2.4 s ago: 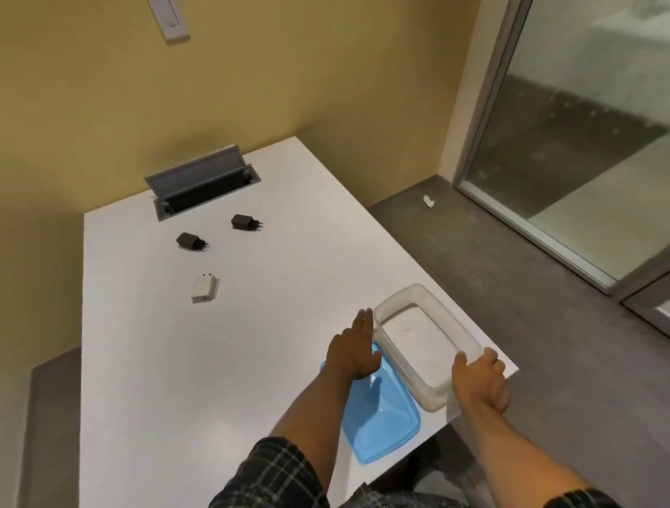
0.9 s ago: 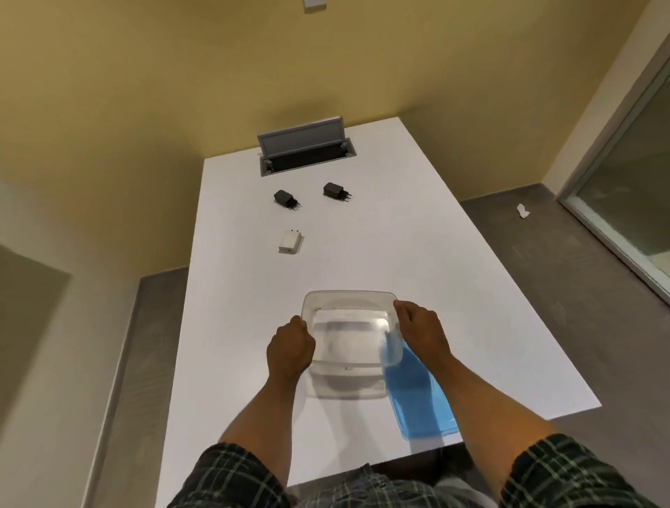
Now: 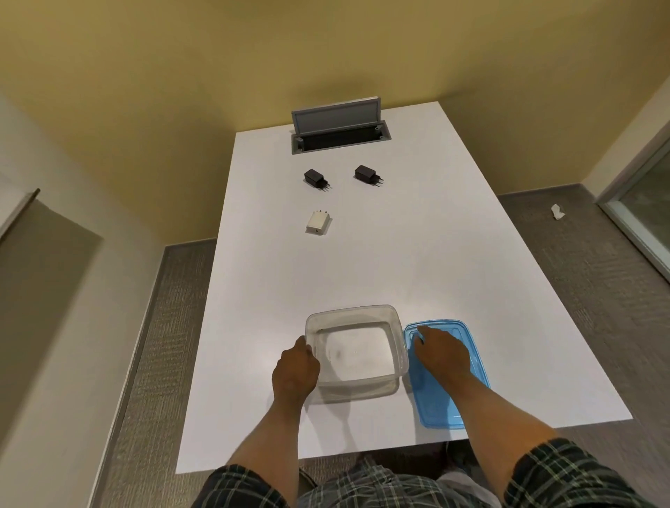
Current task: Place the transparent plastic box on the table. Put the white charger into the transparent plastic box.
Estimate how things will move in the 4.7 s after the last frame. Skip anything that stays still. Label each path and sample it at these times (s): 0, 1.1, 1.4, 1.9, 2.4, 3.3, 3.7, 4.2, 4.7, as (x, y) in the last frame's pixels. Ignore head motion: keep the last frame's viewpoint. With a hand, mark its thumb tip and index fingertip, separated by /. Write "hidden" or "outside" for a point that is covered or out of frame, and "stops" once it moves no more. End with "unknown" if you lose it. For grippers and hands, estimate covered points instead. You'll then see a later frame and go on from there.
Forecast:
white charger: (318, 221) (318, 221) (318, 221) (318, 221) (318, 221) (315, 221) (316, 231) (323, 254) (336, 314)
left hand: (303, 352)/(309, 350) (309, 333)/(302, 323) (304, 310)/(292, 295) (300, 288)/(284, 274) (296, 284)/(284, 272) (296, 287)/(283, 270) (294, 288)/(283, 275) (290, 324)/(282, 304) (297, 378)/(287, 358)
right hand: (425, 337)/(420, 342) (425, 320)/(425, 322) (402, 295)/(401, 294) (351, 275)/(351, 259) (323, 266)/(329, 243) (306, 225)/(313, 218) (310, 244)/(313, 233) (314, 267)/(309, 239) (334, 332)/(321, 300)

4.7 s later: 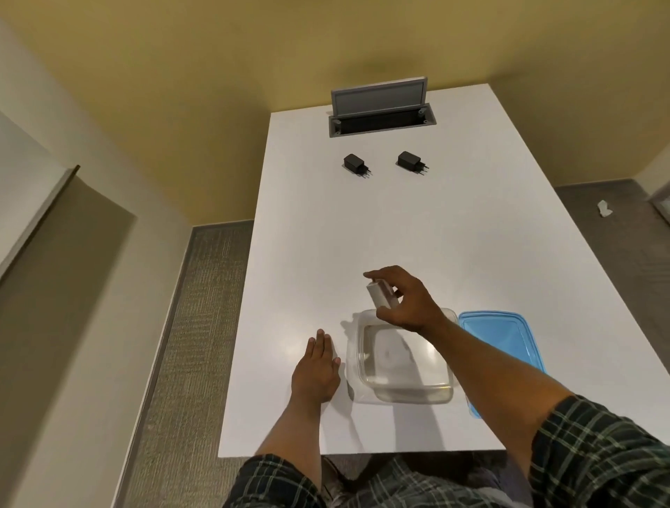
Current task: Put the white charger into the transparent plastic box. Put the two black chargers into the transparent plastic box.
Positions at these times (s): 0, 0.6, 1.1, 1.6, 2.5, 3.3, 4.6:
white charger: (382, 295) (371, 347) hidden hidden (376, 338) stops
left hand: (333, 357)/(321, 335) (324, 357)/(311, 337) (327, 350)/(318, 322) (328, 352)/(321, 323) (331, 299)/(323, 274) (341, 255)/(332, 229) (334, 201)/(324, 189)
right hand: (381, 313)/(368, 279) (369, 359)/(362, 326) (363, 339)/(371, 317) (366, 335)/(373, 314) (372, 290)/(375, 278) (374, 228)/(375, 209) (351, 186)/(346, 146)

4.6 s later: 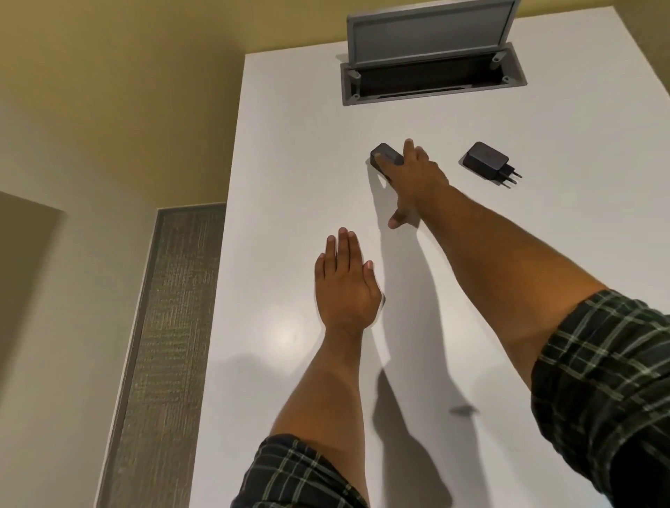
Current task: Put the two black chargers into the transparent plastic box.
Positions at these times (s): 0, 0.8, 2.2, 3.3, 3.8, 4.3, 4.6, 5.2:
black charger: (387, 160) (391, 188) (457, 464) outside outside outside outside outside
left hand: (362, 264)/(345, 237) (361, 263)/(347, 239) outside/(458, 478) outside outside outside outside outside/(431, 496)
right hand: (390, 229)/(381, 154) (395, 226)/(389, 202) outside outside outside outside outside outside

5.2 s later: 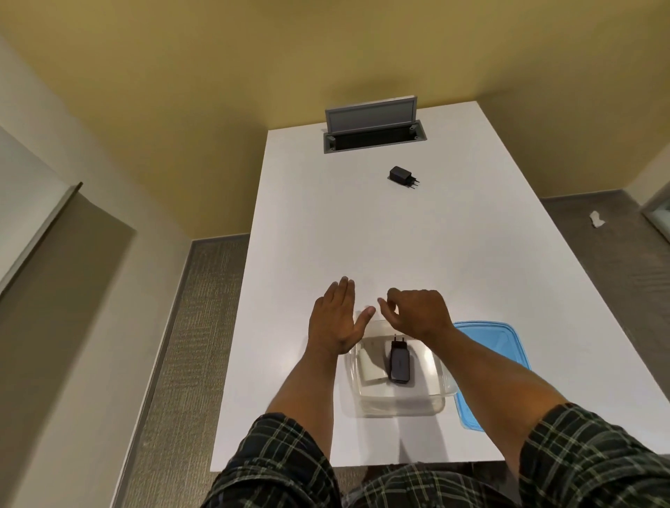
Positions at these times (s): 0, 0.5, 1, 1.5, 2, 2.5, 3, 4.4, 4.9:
black charger: (402, 176) (402, 176) (402, 176) (402, 176) (398, 174) (397, 185) (383, 232) (403, 304) (411, 345)
left hand: (370, 306)/(348, 281) (373, 275)/(353, 253) (378, 251)/(363, 234) (372, 230)/(363, 217) (370, 228)/(363, 214) (374, 231)/(365, 219) (384, 240)/(370, 230) (401, 334)/(387, 330) (401, 386)/(378, 311)
right hand: (385, 301)/(401, 311) (407, 270)/(413, 258) (405, 229)/(411, 216) (400, 191)/(404, 175) (402, 177)/(403, 169) (408, 194)/(405, 188) (401, 242)/(388, 226) (393, 316)/(409, 314) (409, 355)/(413, 337)

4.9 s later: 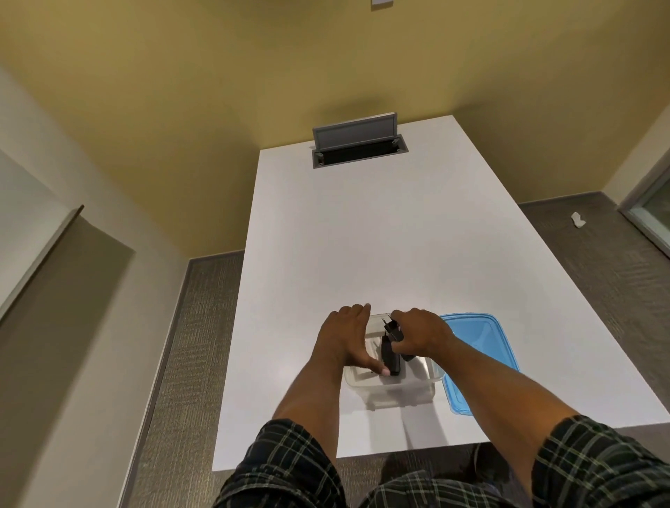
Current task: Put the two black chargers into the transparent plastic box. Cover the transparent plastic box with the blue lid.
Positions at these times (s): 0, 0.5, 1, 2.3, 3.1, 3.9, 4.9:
blue plastic lid: (479, 361) (479, 361) (479, 361) (479, 361) (481, 343) (421, 290) (393, 346)
black charger: (398, 336) (409, 357) hidden (418, 343) (418, 343) (418, 343) hidden
left hand: (389, 374)/(366, 307) (379, 386)/(369, 311) (378, 387)/(370, 312) (472, 360)/(462, 349) (489, 303)/(474, 297) (379, 285)/(378, 263) (364, 354)/(348, 326)
right hand: (396, 347)/(400, 330) (406, 347)/(408, 340) (408, 354)/(406, 341) (516, 353)/(519, 347) (525, 316)/(520, 322) (472, 274)/(475, 274) (423, 319)/(430, 310)

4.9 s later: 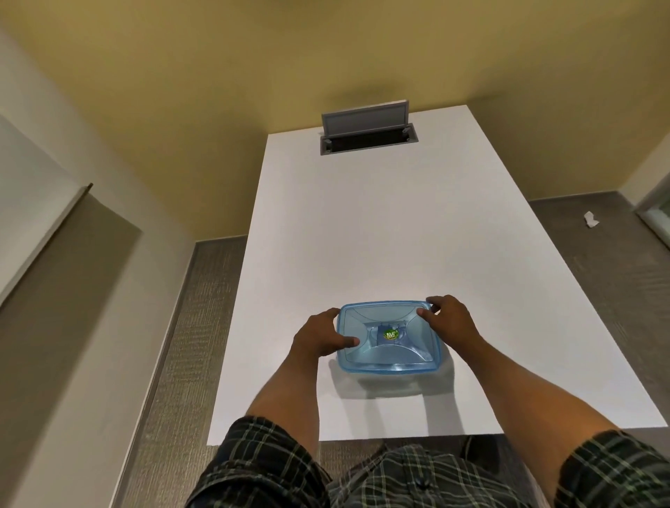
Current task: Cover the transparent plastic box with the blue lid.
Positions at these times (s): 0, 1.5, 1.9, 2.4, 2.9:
left hand: (359, 343)/(345, 314) (356, 361)/(343, 305) (353, 376)/(342, 302) (353, 376)/(343, 301) (346, 376)/(343, 301)
right hand: (420, 312)/(428, 303) (411, 334)/(416, 298) (431, 375)/(418, 297) (432, 376)/(416, 296) (431, 372)/(414, 301)

